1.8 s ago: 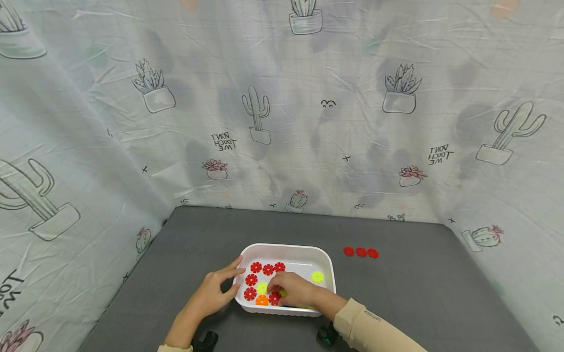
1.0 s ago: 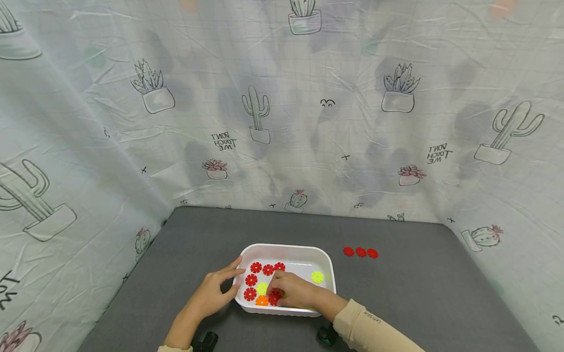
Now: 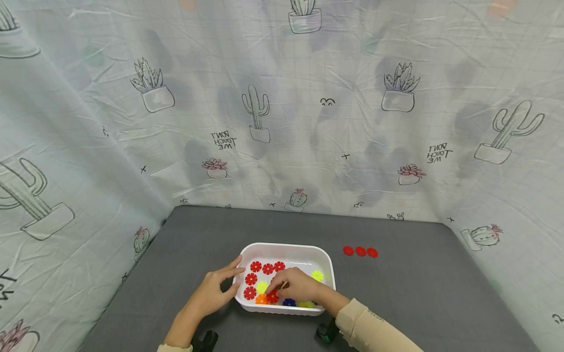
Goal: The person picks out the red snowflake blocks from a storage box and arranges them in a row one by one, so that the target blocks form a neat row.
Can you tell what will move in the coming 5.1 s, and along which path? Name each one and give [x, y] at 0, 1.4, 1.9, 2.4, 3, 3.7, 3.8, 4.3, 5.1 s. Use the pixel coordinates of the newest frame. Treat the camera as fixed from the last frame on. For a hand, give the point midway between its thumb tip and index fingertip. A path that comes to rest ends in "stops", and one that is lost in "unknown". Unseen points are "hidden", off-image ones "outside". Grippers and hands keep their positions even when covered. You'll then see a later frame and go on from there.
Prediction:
red snowflake block: [272, 297] [283, 264] [312, 254] [339, 250] [371, 253] [385, 254] stops
right hand: [267, 298] [282, 265] [313, 256] [340, 253] [371, 255] [387, 256] [388, 256] [389, 256] [383, 253]

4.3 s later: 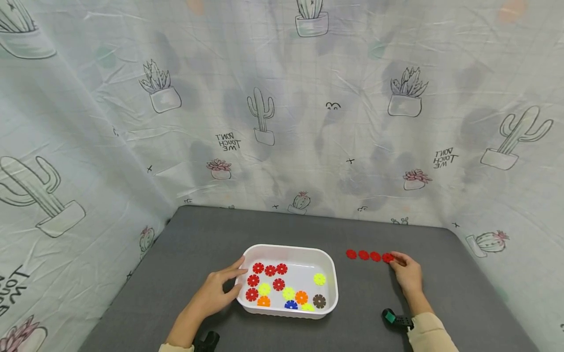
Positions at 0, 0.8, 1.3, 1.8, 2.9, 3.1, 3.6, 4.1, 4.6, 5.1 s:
right hand: [392, 260] [386, 257] [355, 252] [316, 257] [272, 263] [271, 271] [273, 283] [271, 288] stops

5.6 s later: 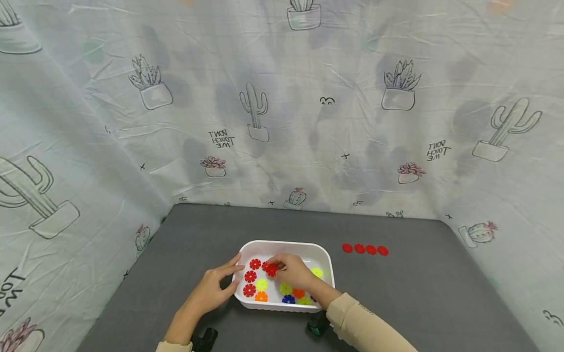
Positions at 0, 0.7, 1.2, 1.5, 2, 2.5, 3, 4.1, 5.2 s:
red snowflake block: [271, 271] [275, 260] [292, 257] [318, 252] [356, 248] [383, 250] [395, 253] [395, 254] hidden
right hand: [268, 272] [272, 261] [290, 257] [316, 252] [357, 250] [385, 251] [398, 255] [400, 255] [381, 252]

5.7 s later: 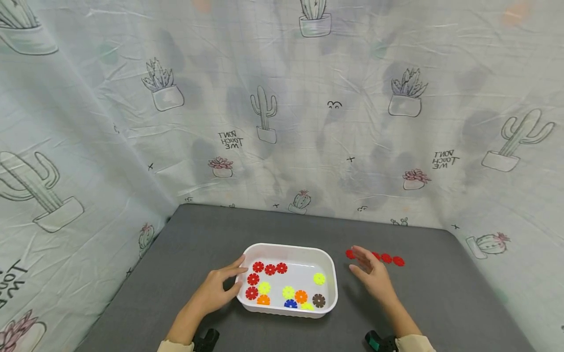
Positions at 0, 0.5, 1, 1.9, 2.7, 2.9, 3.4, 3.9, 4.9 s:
red snowflake block: [281, 268] [281, 268] [281, 268] [281, 268] [281, 266] [282, 265] [281, 264] [280, 261] [282, 254]
right hand: [350, 258] [306, 256] [275, 252] [276, 263] [276, 266] [276, 266] [274, 270] [273, 265] [281, 255]

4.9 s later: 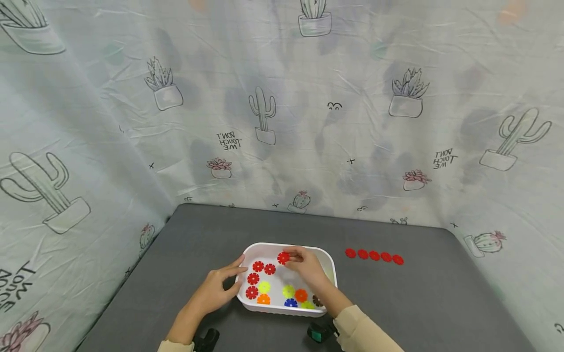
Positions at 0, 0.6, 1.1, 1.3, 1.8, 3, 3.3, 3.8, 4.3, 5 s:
red snowflake block: [283, 258] [312, 249] [340, 250] [347, 253] [353, 260] [351, 265] stops
right hand: [281, 259] [311, 250] [341, 252] [348, 255] [354, 261] [355, 264] [353, 260] [331, 252] [292, 252] [259, 256]

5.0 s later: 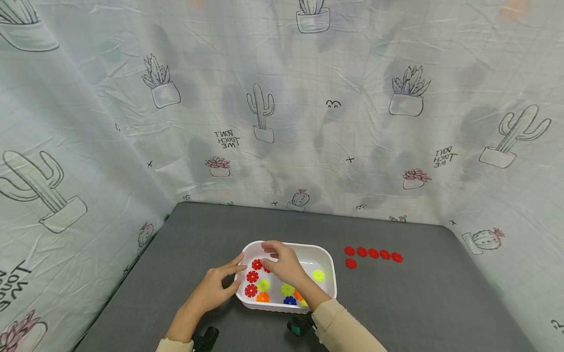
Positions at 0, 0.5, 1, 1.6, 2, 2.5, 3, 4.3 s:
red snowflake block: [267, 269] [267, 269] [267, 269] [270, 268] [271, 266] [269, 264] [271, 259] [346, 243]
right hand: [258, 255] [266, 260] [265, 268] [264, 272] [264, 271] [264, 266] [268, 259] [346, 245]

